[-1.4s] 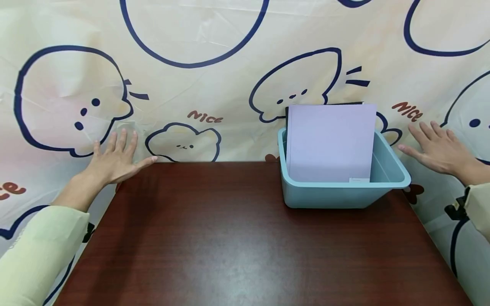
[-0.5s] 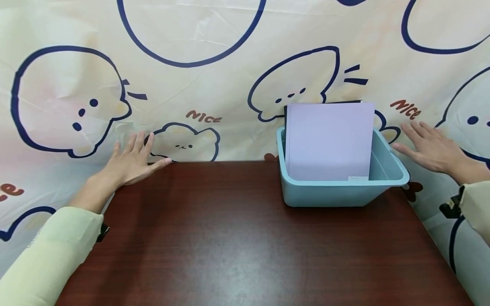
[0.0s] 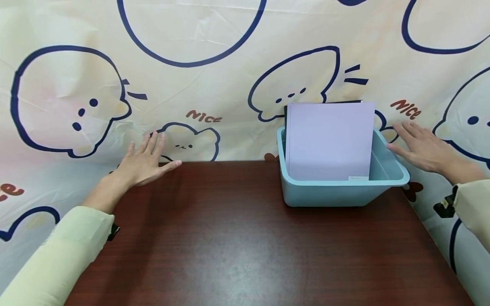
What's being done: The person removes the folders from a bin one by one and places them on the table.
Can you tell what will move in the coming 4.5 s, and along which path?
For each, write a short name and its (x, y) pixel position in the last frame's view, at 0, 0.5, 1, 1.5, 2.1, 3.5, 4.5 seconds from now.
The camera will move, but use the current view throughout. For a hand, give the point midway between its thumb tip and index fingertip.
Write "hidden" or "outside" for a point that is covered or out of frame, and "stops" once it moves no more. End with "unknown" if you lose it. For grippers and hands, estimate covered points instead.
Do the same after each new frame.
left hand: (167, 148) (180, 148) (192, 146) unknown
right hand: (388, 135) (380, 136) (375, 139) (371, 141) (369, 142) unknown

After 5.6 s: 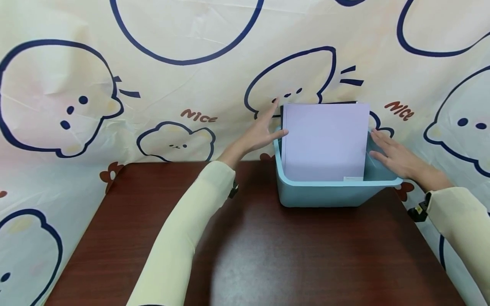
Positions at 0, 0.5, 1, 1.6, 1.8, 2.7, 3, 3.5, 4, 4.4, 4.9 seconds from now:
lavender folder: (325, 150) (325, 150) (325, 150) (325, 150) (325, 150) (325, 150) (326, 150) (327, 150) (327, 150) (329, 148) (328, 136)
left hand: (279, 115) (285, 113) (287, 112) (289, 116) (290, 117) (300, 131) (302, 133) (306, 134) (306, 136) (305, 135) (301, 121)

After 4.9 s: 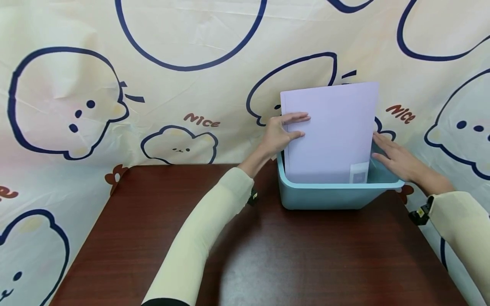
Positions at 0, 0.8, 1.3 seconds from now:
lavender folder: (329, 139) (320, 99) (301, 87)
left hand: (302, 124) (280, 85) (258, 70)

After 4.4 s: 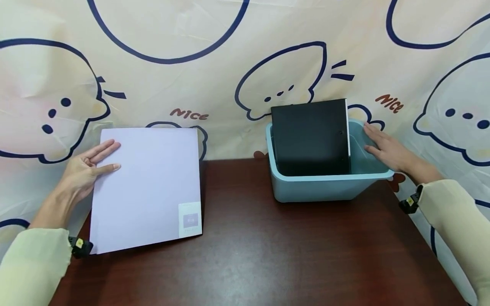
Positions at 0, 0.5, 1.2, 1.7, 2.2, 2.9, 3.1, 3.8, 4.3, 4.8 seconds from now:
lavender folder: (148, 188) (144, 197) (144, 202) (141, 205) (135, 206) stops
left hand: (113, 151) (115, 161) (115, 168) (109, 171) (105, 173) (107, 178) (109, 180) (107, 182) (107, 185) (105, 187)

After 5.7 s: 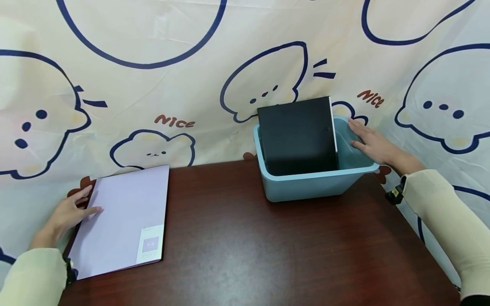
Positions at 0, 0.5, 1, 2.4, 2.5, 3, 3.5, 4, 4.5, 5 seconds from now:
left hand: (90, 195) (105, 178) (129, 167) (183, 144) (186, 143) (207, 135) (228, 127) (241, 123) (251, 119) (258, 118)

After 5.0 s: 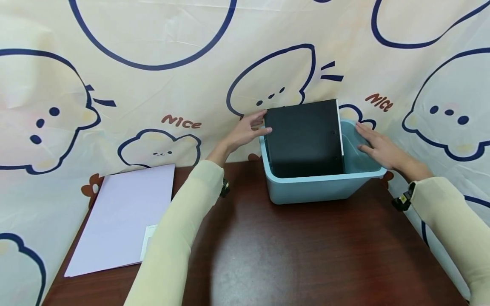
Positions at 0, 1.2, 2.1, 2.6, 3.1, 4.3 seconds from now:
black folder: (305, 147) (311, 147) (312, 144) (310, 140) (312, 132) (299, 94)
left hand: (264, 119) (285, 124) (289, 127) (289, 121) (288, 111) (262, 75)

